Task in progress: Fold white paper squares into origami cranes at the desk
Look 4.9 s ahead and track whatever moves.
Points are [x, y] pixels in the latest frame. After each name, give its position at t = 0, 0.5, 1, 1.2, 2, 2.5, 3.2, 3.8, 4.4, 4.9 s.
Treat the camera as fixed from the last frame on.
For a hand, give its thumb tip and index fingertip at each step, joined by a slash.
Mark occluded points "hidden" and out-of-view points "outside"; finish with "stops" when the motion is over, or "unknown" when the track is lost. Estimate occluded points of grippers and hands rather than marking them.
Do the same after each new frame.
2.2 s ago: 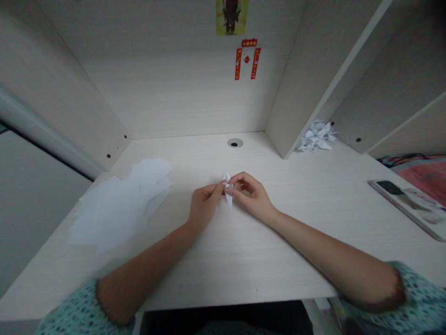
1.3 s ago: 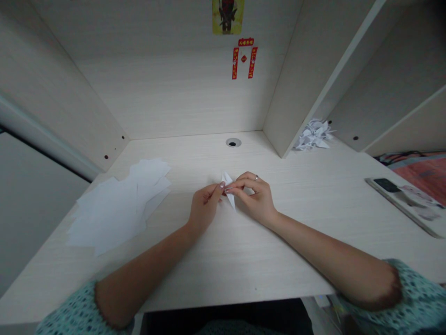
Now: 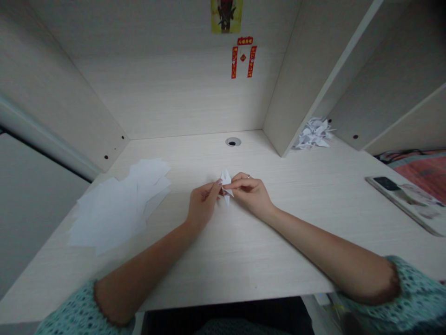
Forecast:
left hand: [222, 182]/[225, 197] [220, 181]/[225, 192] [223, 185]/[228, 188] [221, 184]/[227, 188] [224, 182]/[224, 186] [222, 180]/[221, 185] [223, 182]/[223, 189] [224, 184]/[222, 191] [221, 182]/[219, 193] [220, 180]/[222, 187]
right hand: [227, 191]/[225, 188] [228, 186]/[225, 185] [229, 183]/[229, 181] [228, 184]/[228, 183] [226, 188]/[230, 182] [224, 186]/[224, 191] [225, 187]/[225, 193] [222, 193]/[222, 198] [225, 190]/[224, 195] [225, 188]/[224, 186]

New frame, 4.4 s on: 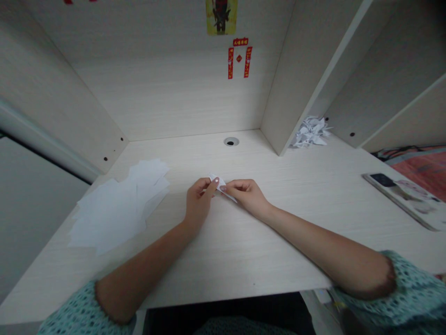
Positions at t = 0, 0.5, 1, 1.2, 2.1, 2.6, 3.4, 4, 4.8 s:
left hand: [219, 181]/[218, 192] [218, 179]/[220, 186] [219, 180]/[225, 183] [218, 180]/[225, 186] [218, 180]/[220, 193] [220, 184]/[221, 195] [222, 186]/[226, 184] [222, 182]/[224, 188] [220, 181]/[223, 190]
right hand: [223, 189]/[222, 194] [223, 187]/[222, 185] [228, 185]/[228, 183] [225, 188]/[223, 181] [225, 191]/[220, 186] [223, 189]/[224, 190] [227, 182]/[225, 181] [226, 184]/[226, 179] [225, 184]/[226, 190]

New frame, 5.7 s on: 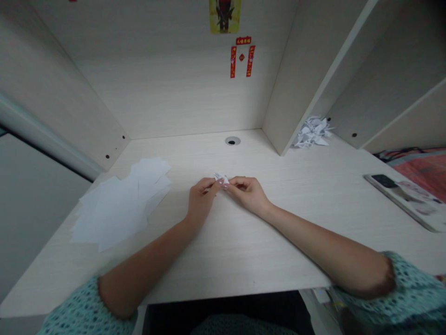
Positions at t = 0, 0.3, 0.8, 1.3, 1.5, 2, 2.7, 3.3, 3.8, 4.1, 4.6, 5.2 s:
left hand: [222, 181]/[225, 185] [221, 180]/[223, 176] [219, 177]/[219, 174] [218, 176]/[216, 180] [218, 176]/[216, 181] [228, 183]/[223, 174] [229, 186]/[227, 182] [222, 182]/[224, 179] [221, 182]/[224, 179] [221, 182]/[224, 178] [222, 182]/[224, 176] [223, 182]/[222, 173]
right hand: [224, 186]/[223, 190] [223, 188]/[223, 194] [223, 192]/[224, 178] [226, 188]/[221, 178] [225, 188]/[222, 180] [229, 181]/[226, 180] [229, 180]/[225, 181] [227, 182]/[227, 186] stops

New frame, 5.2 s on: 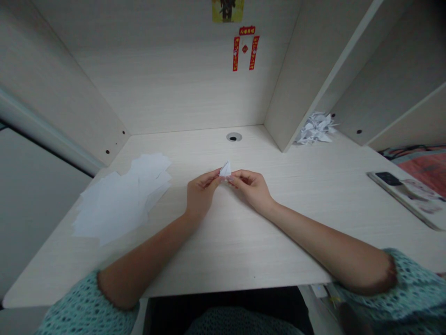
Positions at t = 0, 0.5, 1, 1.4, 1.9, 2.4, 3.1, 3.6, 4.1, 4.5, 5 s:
white folded paper crane: [226, 172] [226, 175] [227, 175] [228, 178] [227, 180] [226, 180] [227, 178] [229, 181] [226, 176] stops
left hand: [224, 178]/[223, 169] [233, 184]/[232, 179] [222, 179]/[222, 174] [220, 180]/[223, 174] [219, 181]/[224, 177] [221, 182]/[225, 178] unknown
right hand: [228, 178]/[227, 181] [230, 177]/[228, 180] [229, 179]/[233, 161] [229, 181]/[227, 177] [229, 182]/[228, 178] [229, 181]/[228, 181] [234, 173]/[230, 173] [233, 176]/[229, 176] [236, 170]/[232, 172] stops

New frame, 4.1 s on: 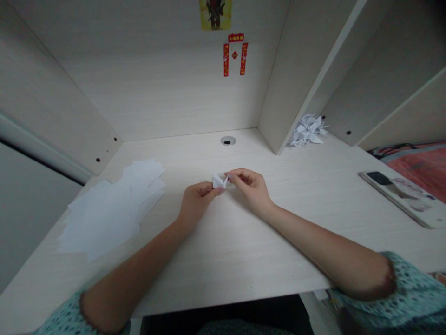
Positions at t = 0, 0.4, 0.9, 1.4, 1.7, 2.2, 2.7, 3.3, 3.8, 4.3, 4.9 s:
left hand: [224, 189]/[216, 199] [224, 189]/[215, 199] [224, 186]/[224, 190] [224, 185]/[223, 188] [224, 185]/[223, 188] [221, 184]/[221, 189] stops

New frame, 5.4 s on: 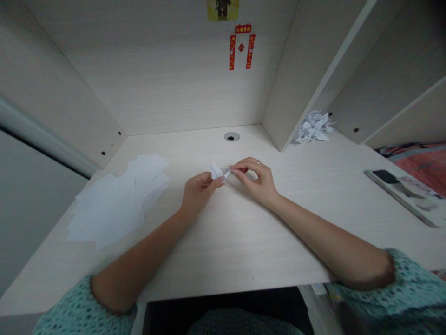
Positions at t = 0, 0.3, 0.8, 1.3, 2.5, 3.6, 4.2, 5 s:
right hand: [234, 172]/[230, 170] [233, 172]/[230, 172] [231, 175]/[230, 174] [232, 175]/[233, 175] [231, 173]/[230, 175] [232, 171]/[232, 177] [230, 173]/[231, 179] [227, 176]/[230, 183]

